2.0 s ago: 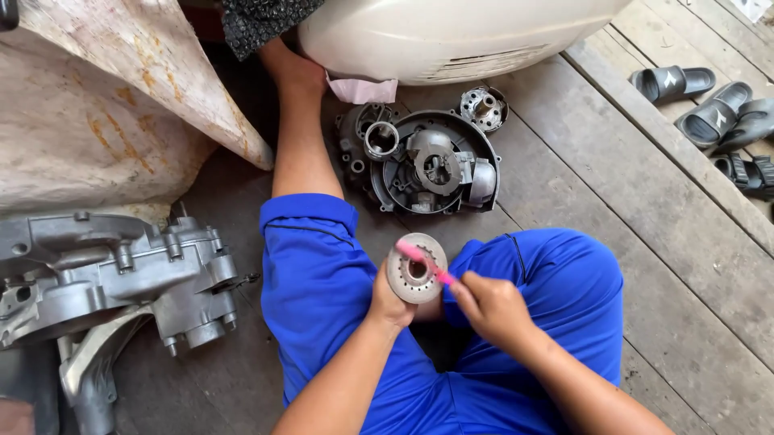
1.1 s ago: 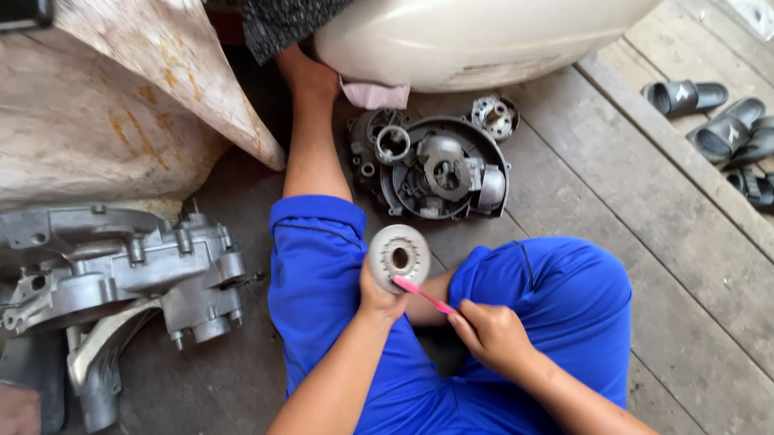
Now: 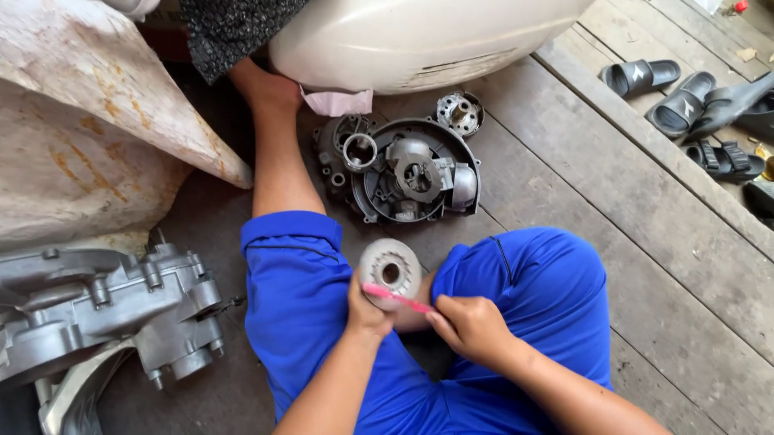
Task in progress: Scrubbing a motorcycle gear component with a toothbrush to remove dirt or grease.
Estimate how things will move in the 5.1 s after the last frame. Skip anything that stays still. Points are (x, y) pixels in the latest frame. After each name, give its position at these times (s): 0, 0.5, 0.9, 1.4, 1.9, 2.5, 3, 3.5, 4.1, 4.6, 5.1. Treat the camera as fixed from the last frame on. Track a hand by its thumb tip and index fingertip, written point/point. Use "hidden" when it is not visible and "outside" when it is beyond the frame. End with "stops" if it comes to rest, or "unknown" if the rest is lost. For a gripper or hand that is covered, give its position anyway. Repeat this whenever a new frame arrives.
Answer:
round metal gear disc: (389, 274) (377, 270) (376, 277) (387, 262) (292, 300) (288, 353) outside outside outside outside (332, 335)
pink toothbrush: (411, 304) (426, 273) (426, 302) (413, 292) (359, 284) (353, 276) (361, 345) (322, 398) (343, 405) outside (389, 296)
left hand: (241, 32)/(250, 16) (238, 23)/(247, 6) (229, 32)/(235, 16) (229, 32)/(234, 13) (260, 344)/(230, 317) (283, 370)/(249, 334) outside outside outside outside (338, 330)/(327, 312)
right hand: (437, 317)/(452, 325) (441, 299)/(456, 308) (443, 307)/(456, 316) (437, 307)/(453, 316) (380, 289)/(396, 289) (383, 301)/(399, 301) (396, 330)/(401, 323) (352, 374)/(359, 363) (359, 381)/(358, 378) (338, 432)/(345, 420) (414, 287)/(418, 287)

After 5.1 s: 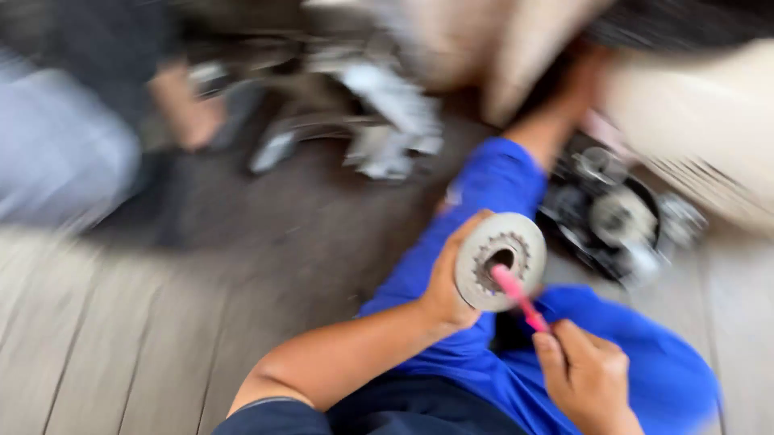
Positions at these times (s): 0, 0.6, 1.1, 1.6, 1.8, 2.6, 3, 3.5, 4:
round metal gear disc: (501, 261) (652, 376) (589, 355) (559, 309) (572, 322) (580, 307) (585, 301) (592, 303) (658, 385)
pink toothbrush: (530, 313) outside (615, 365) (596, 372) (576, 346) (608, 359) (590, 360) (608, 368) (726, 430)
left hand: (508, 263)/(518, 247) (677, 384)/(707, 411) (598, 335)/(621, 354) (564, 292)/(585, 307) (573, 291)/(596, 306) (561, 283)/(562, 298) (582, 260)/(590, 278) (582, 248)/(612, 271) (585, 242)/(660, 274)
right hand: (554, 333)/(556, 339) outside (609, 395)/(607, 433) (601, 395)/(599, 421) (574, 373)/(573, 393) (592, 374)/(594, 371) (583, 379)/(585, 377) (588, 387)/(590, 386) (666, 415)/(650, 417)

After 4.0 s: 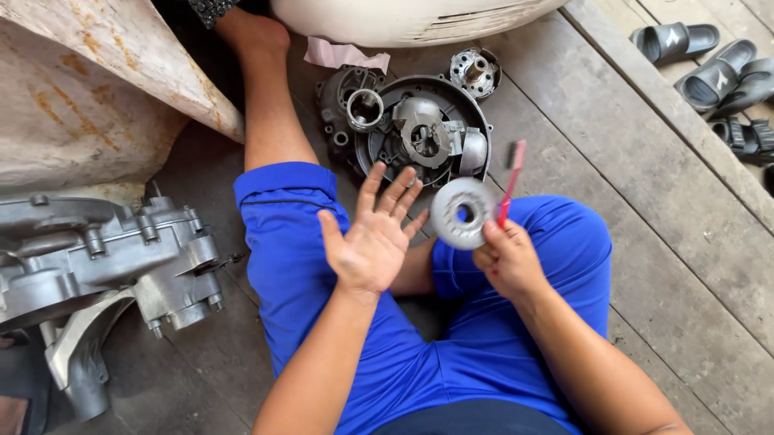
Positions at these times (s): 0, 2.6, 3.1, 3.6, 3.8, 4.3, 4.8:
round metal gear disc: (464, 214) (482, 208) (478, 183) (486, 209) (485, 206) (486, 205) (500, 192)
pink toothbrush: (508, 196) (530, 193) (529, 174) (533, 195) (531, 192) (531, 192) (553, 182)
right hand: (485, 225)/(482, 235) (501, 215)/(499, 223) (495, 217)/(486, 213) (506, 221)/(502, 225) (505, 218)/(500, 221) (505, 211)/(502, 222) (521, 206)/(520, 219)

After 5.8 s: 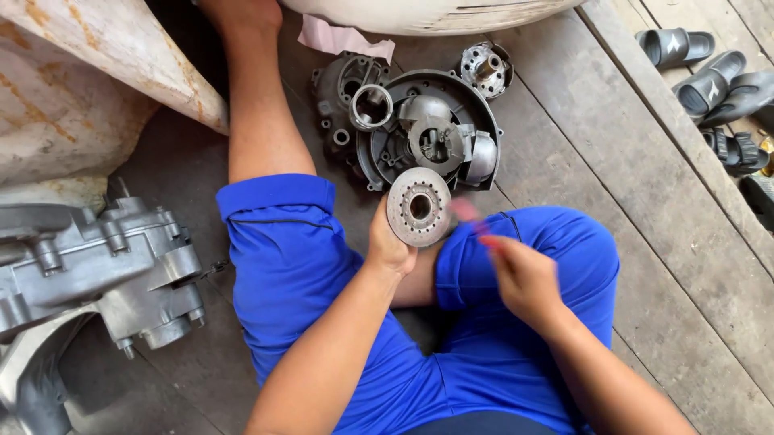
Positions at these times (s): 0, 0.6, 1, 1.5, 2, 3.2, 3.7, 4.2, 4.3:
pink toothbrush: (480, 230) (519, 229) (653, 227) (539, 212) (471, 232) (470, 269) (526, 218) (470, 213) (457, 246)
left hand: (399, 182)/(417, 192) (398, 194)/(409, 199) (398, 192)/(408, 197) (397, 188)/(404, 190) (398, 198)/(409, 198) (382, 198)/(394, 201) (376, 194)/(390, 199) (376, 199)/(388, 207) (382, 197)/(394, 205)
right hand: (483, 254)/(482, 252) (559, 238)/(554, 227) (540, 219)/(524, 216) (539, 224)/(532, 218) (517, 238)/(509, 240) (517, 253)/(511, 240) (548, 237)/(516, 205) (491, 252)/(485, 240) (483, 249)/(480, 242)

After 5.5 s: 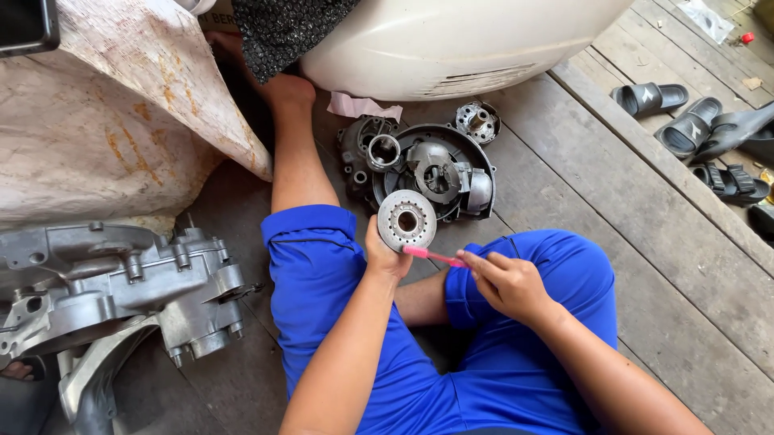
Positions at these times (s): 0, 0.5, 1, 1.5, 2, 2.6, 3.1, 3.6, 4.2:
round metal gear disc: (406, 221) (409, 219) (408, 224) (410, 225) (431, 222) (444, 224) (426, 224) (421, 217) (422, 232)
pink toothbrush: (447, 260) (447, 260) (448, 257) (460, 240) (461, 238) (475, 231) (465, 235) (475, 233) (475, 246)
left hand: (381, 211)/(385, 223) (383, 209)/(389, 220) (387, 210)/(389, 223) (391, 204)/(399, 216) (444, 226)/(434, 205) (461, 225)/(443, 207) (417, 199)/(423, 215) (422, 201)/(423, 208) (426, 210)/(423, 225)
right hand: (477, 263)/(461, 246) (475, 264)/(459, 249) (473, 266)/(459, 252) (477, 261)/(466, 248) (479, 252)/(471, 240) (487, 240)/(487, 238) (482, 244)/(480, 239) (488, 243)/(489, 237) (496, 244)/(496, 243)

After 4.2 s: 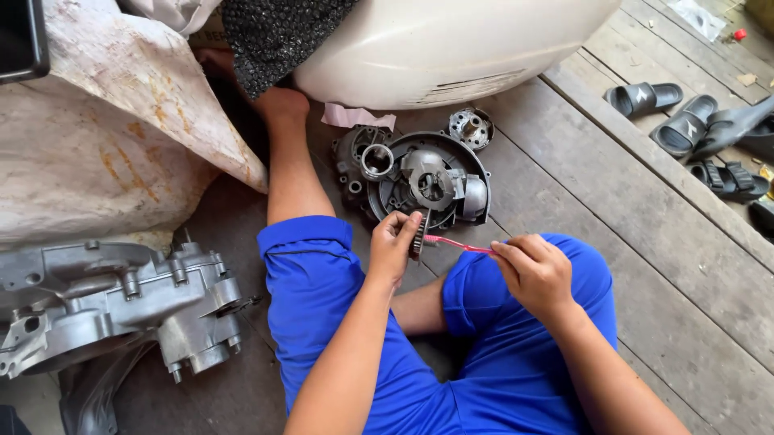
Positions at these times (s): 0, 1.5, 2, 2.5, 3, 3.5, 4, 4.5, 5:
round metal gear disc: (418, 234) (428, 219) (438, 242) (395, 231) (406, 235) (405, 223) (394, 224) (407, 232) (411, 235)
pink toothbrush: (470, 248) (463, 210) (448, 197) (446, 257) (439, 237) (437, 227) (438, 249) (441, 251) (442, 259)
left hand: (421, 213)/(419, 228) (404, 215)/(405, 205) (450, 246)/(443, 238) (362, 217)/(407, 196) (367, 219)/(414, 197) (390, 215)/(417, 189) (378, 218)/(401, 187) (393, 223)/(418, 195) (392, 224)/(415, 195)
right hand: (491, 245)/(491, 244) (461, 240)/(461, 207) (448, 212)/(445, 220) (454, 267)/(457, 279) (448, 253)/(456, 270) (451, 251)/(446, 265) (447, 272)/(444, 290) (445, 271)/(439, 286) (441, 278)/(434, 297)

